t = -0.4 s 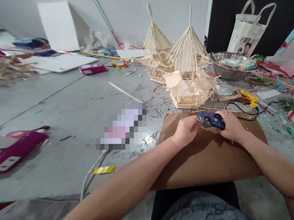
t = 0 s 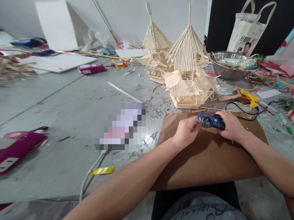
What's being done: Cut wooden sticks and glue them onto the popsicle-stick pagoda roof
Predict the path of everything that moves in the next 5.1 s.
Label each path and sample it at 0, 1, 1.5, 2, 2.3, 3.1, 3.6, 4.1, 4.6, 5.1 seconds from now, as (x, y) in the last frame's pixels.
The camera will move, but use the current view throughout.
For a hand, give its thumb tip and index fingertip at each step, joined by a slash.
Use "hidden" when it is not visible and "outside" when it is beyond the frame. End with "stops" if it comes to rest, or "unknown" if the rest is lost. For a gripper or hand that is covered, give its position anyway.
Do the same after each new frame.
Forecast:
blue ratchet cutter: (213, 121) (213, 122) (212, 121) (212, 120) (211, 120) (212, 121) (214, 113) (216, 114) (216, 116) (218, 118)
short wooden stick: (202, 122) (201, 123) (200, 122) (199, 122) (199, 122) (199, 123) (201, 117) (198, 112) (203, 116) (197, 90)
left hand: (201, 122)/(202, 126) (203, 122)/(203, 127) (202, 123)/(201, 129) (199, 123)/(202, 127) (199, 123)/(202, 127) (200, 123)/(204, 128) (204, 117)/(203, 123) (202, 113)/(200, 117) (205, 117)/(201, 124) (200, 93)/(200, 99)
right hand: (218, 128)/(213, 117) (218, 129)/(215, 119) (218, 127)/(217, 120) (218, 126)/(217, 120) (218, 126)/(217, 120) (219, 127)/(217, 119) (218, 120)/(220, 112) (213, 122)/(220, 108) (215, 116)/(212, 109) (200, 90)/(200, 94)

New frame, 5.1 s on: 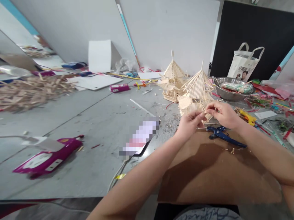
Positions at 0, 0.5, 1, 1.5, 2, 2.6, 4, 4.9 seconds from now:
short wooden stick: (205, 113) (189, 101) stops
left hand: (207, 116)/(206, 120) (188, 96)/(187, 99) (187, 96)/(187, 98) (188, 95)/(188, 98) (187, 96)/(188, 98) (188, 95)/(188, 98) (189, 94)/(189, 98) (187, 96)/(187, 100)
right hand: (207, 113)/(207, 116) (205, 98)/(205, 100) (208, 105)/(209, 107) (212, 106)/(213, 108) (214, 107)/(215, 109) (192, 98)/(186, 91) (192, 100)/(187, 92) (225, 109)/(217, 103)

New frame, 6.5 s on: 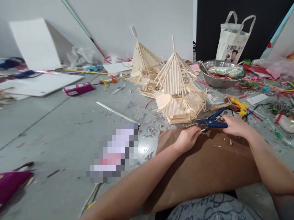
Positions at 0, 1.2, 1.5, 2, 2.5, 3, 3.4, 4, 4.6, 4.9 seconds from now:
blue ratchet cutter: (215, 123) (234, 104) (225, 111) (224, 114) (213, 122) stops
short wooden stick: (203, 130) (208, 118) (206, 123) (198, 116) (200, 119) (201, 121) stops
left hand: (200, 132)/(200, 134) (207, 123)/(208, 125) (205, 126)/(206, 129) (197, 120)/(200, 123) (196, 122)/(199, 125) stops
right hand: (224, 128)/(222, 124) (230, 123)/(224, 114) (222, 129)/(214, 119) (215, 126)/(215, 115) (214, 131)/(211, 118) stops

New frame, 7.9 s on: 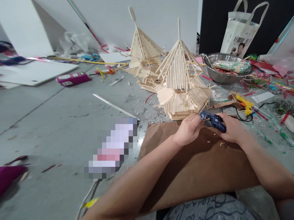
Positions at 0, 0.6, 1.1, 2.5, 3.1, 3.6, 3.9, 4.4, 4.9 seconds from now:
short wooden stick: (206, 120) (203, 120) (203, 119) (206, 120) (204, 120) (202, 119) (202, 119) (206, 120) (195, 108)
left hand: (203, 122)/(205, 123) (203, 122)/(203, 126) (205, 122)/(204, 126) (203, 122)/(204, 125) (204, 122)/(201, 128) (207, 123)/(205, 123) (204, 121)/(205, 123) (207, 123)/(206, 125) (194, 111)/(196, 114)

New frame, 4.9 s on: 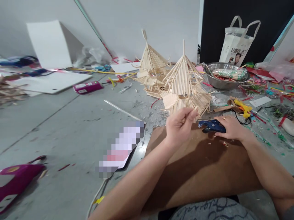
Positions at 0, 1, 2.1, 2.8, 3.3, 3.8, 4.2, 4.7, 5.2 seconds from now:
short wooden stick: (196, 111) (159, 87) (137, 74) (154, 80) (161, 85) (171, 92) (174, 94) stops
yellow hot glue gun: (243, 108) (251, 100) (171, 84) (169, 82) (168, 81) (178, 78) (180, 79) (176, 80) (175, 81)
left hand: (196, 113)/(197, 116) (162, 88)/(163, 95) (142, 78)/(146, 84) (155, 84)/(158, 89) (163, 90)/(160, 94) (171, 96)/(166, 100) (174, 96)/(169, 99) stops
right hand: (215, 134)/(214, 120) (249, 103)/(252, 107) (188, 94)/(189, 91) (185, 93)/(189, 90) (185, 92)/(189, 89) (193, 90)/(200, 91) (193, 91)/(197, 91) (190, 91)/(195, 93) (188, 93)/(194, 95)

